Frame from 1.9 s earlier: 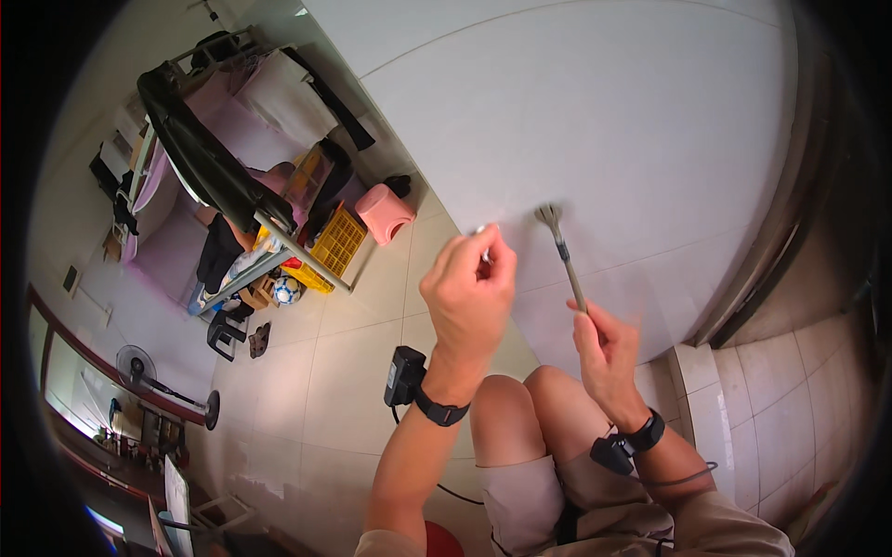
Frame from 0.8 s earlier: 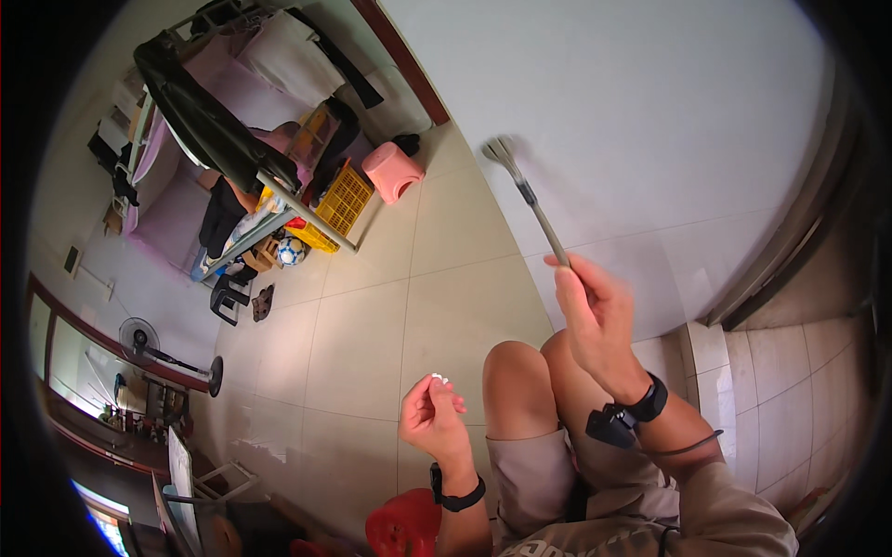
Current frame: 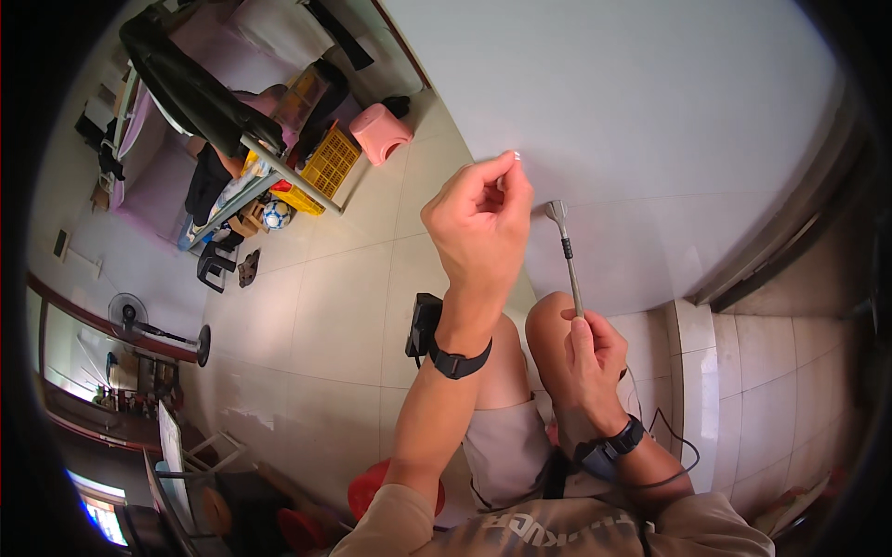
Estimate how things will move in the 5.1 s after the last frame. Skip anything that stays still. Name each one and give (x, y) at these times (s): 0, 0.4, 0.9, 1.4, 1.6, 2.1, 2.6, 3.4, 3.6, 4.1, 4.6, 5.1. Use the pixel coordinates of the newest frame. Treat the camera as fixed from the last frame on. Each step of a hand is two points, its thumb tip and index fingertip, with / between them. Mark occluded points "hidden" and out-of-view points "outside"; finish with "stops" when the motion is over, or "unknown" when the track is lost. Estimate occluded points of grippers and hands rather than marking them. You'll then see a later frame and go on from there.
long-handled three-headed brush: (567, 251) (579, 259) (569, 248) (560, 248) (559, 245) (557, 242) (559, 246) (551, 259) (548, 259) (544, 257) (543, 258) (550, 257)
small crumpled white tissue: (516, 156) (501, 232) (443, 304) (444, 312) (446, 309) (504, 221) (513, 219) (422, 347) stops
left hand: (512, 170)/(509, 160) (499, 238)/(498, 233) (437, 307)/(436, 301) (437, 316)/(436, 308) (438, 314)/(435, 306) (498, 227)/(496, 218) (516, 229)/(513, 221) (415, 353)/(413, 344) (416, 354)/(414, 347) unknown
right hand: (578, 318)/(564, 313) (579, 323)/(565, 317) (565, 312)/(553, 309) (560, 312)/(550, 309) (558, 313)/(547, 308) (560, 309)/(547, 313) (562, 313)/(548, 311) (541, 324)/(526, 325) (537, 323)/(519, 328) (532, 317)/(514, 335) (526, 317)/(512, 337) (540, 323)/(523, 310)

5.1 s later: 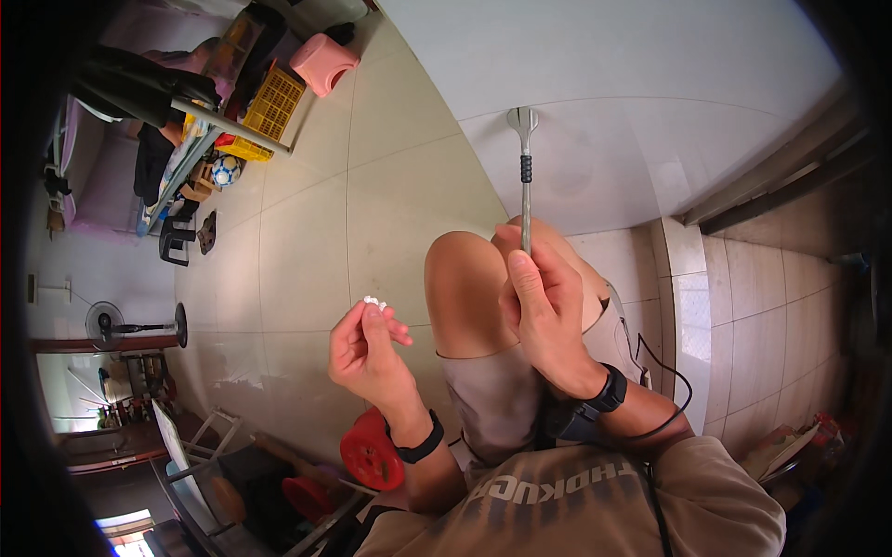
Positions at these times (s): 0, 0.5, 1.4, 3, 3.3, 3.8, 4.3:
right hand: (518, 254)/(496, 238) (541, 234)/(537, 183) (542, 225)/(531, 182) (522, 210)/(528, 152) (519, 209)/(524, 153) stops

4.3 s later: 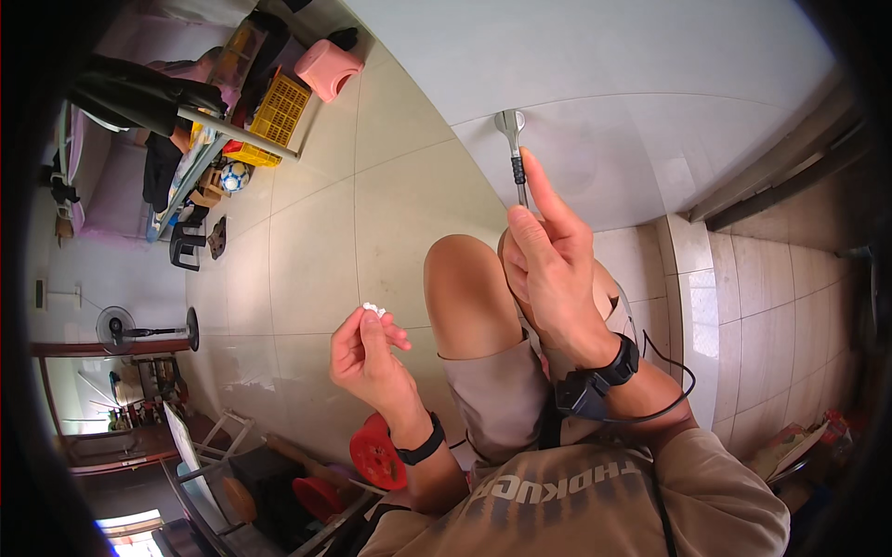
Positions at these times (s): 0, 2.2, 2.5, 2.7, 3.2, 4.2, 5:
long-handled three-headed brush: (519, 173) (518, 177) (513, 188) (509, 193) (506, 209) (499, 240) (495, 245)
right hand: (512, 212)/(522, 153) (527, 200)/(515, 153) (523, 211)/(509, 162) (519, 215)/(503, 167) (519, 228)/(499, 182) (505, 259)/(489, 214) (506, 246)/(480, 234)

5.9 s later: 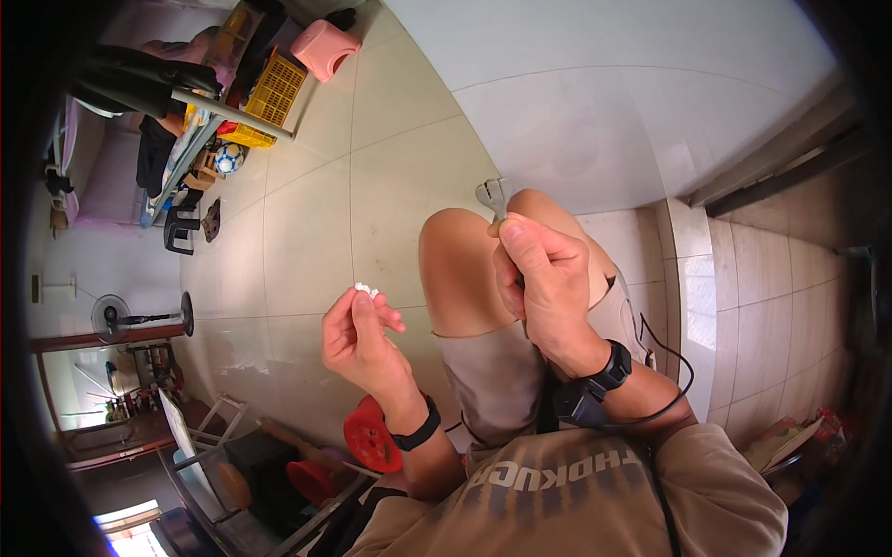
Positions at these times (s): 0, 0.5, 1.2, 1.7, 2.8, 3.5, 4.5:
long-handled three-headed brush: (500, 214) (494, 228) (487, 248) (514, 243) (526, 272) (528, 270) (531, 255)
small crumpled white tissue: (367, 290) (395, 292) (477, 278) (515, 273) (482, 301) (487, 306) (493, 294)
left hand: (356, 297)/(354, 288) (381, 293)/(374, 280) (473, 278)/(455, 216) (508, 277)/(484, 209) (484, 308)/(464, 236) (481, 309)/(451, 226) (488, 300)/(458, 223)
right hand: (508, 223)/(485, 241) (496, 239)/(480, 251) (498, 254)/(478, 268) (529, 248)/(504, 268) (524, 283)/(520, 255) (525, 281)/(528, 259) (528, 265)/(534, 247)

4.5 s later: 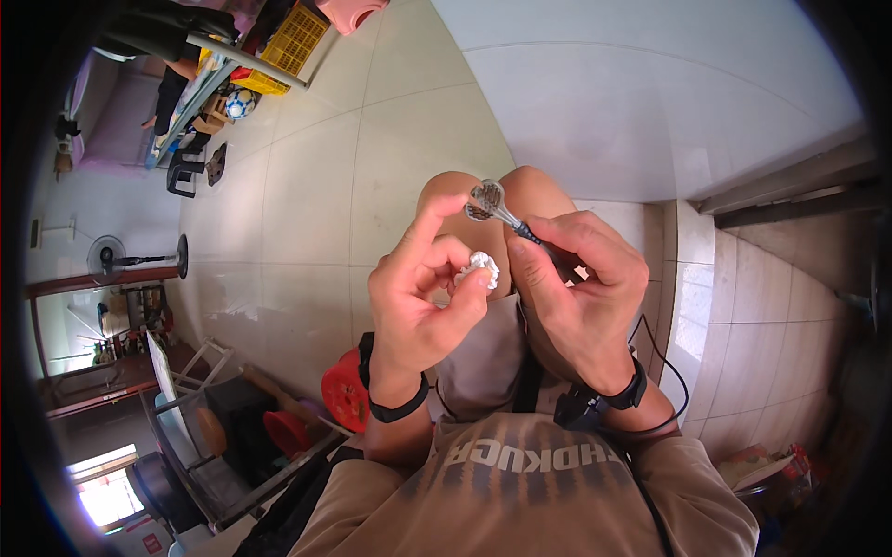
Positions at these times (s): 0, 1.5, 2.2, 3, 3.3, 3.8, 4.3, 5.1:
long-handled three-headed brush: (527, 233) (532, 237) (526, 235) (475, 202) (487, 207) (499, 208) (494, 208) (506, 201)
small crumpled white tissue: (481, 267) (502, 264) (488, 257) (442, 235) (455, 236) (453, 233) (453, 230) (467, 233)
left hand: (475, 273)/(454, 188) (504, 269)/(484, 204) (488, 262)/(466, 200) (435, 237)/(399, 171) (449, 241)/(411, 174) (450, 240)/(418, 178) (450, 239)/(414, 170) (465, 242)/(423, 153)
right hand: (522, 242)/(531, 224) (526, 250)/(536, 230) (530, 253)/(532, 231) (546, 251)/(545, 230) (546, 256)/(545, 237) (549, 254)/(546, 231) (540, 263)/(535, 237) (539, 262)/(536, 242)

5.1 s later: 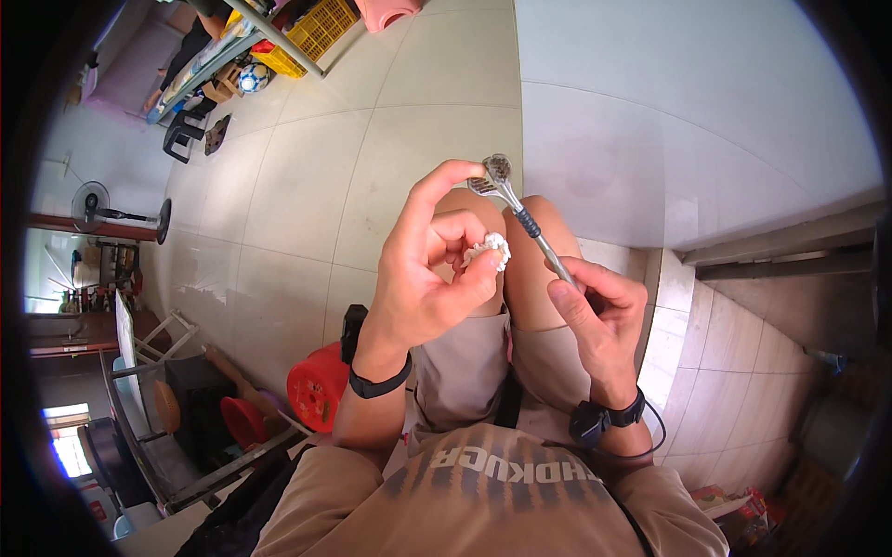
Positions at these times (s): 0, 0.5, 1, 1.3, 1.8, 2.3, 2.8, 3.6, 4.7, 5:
long-handled three-headed brush: (530, 226) (537, 226) (539, 228) (535, 229) (548, 230) (548, 231) (626, 183) (636, 175) (662, 129) (724, 51)
small crumpled white tissue: (493, 249) (496, 253) (498, 256) (502, 260) (509, 267) (509, 265) (520, 195) (538, 123) (577, 116) (582, 115)
right hand: (553, 286)/(551, 268) (558, 287)/(563, 265) (558, 289)/(567, 266) (556, 292)/(558, 269) (569, 289)/(573, 268) (568, 291)/(568, 269) (637, 253)/(624, 234) (638, 238)/(625, 220) (656, 179)/(641, 158) (714, 134)/(685, 113)

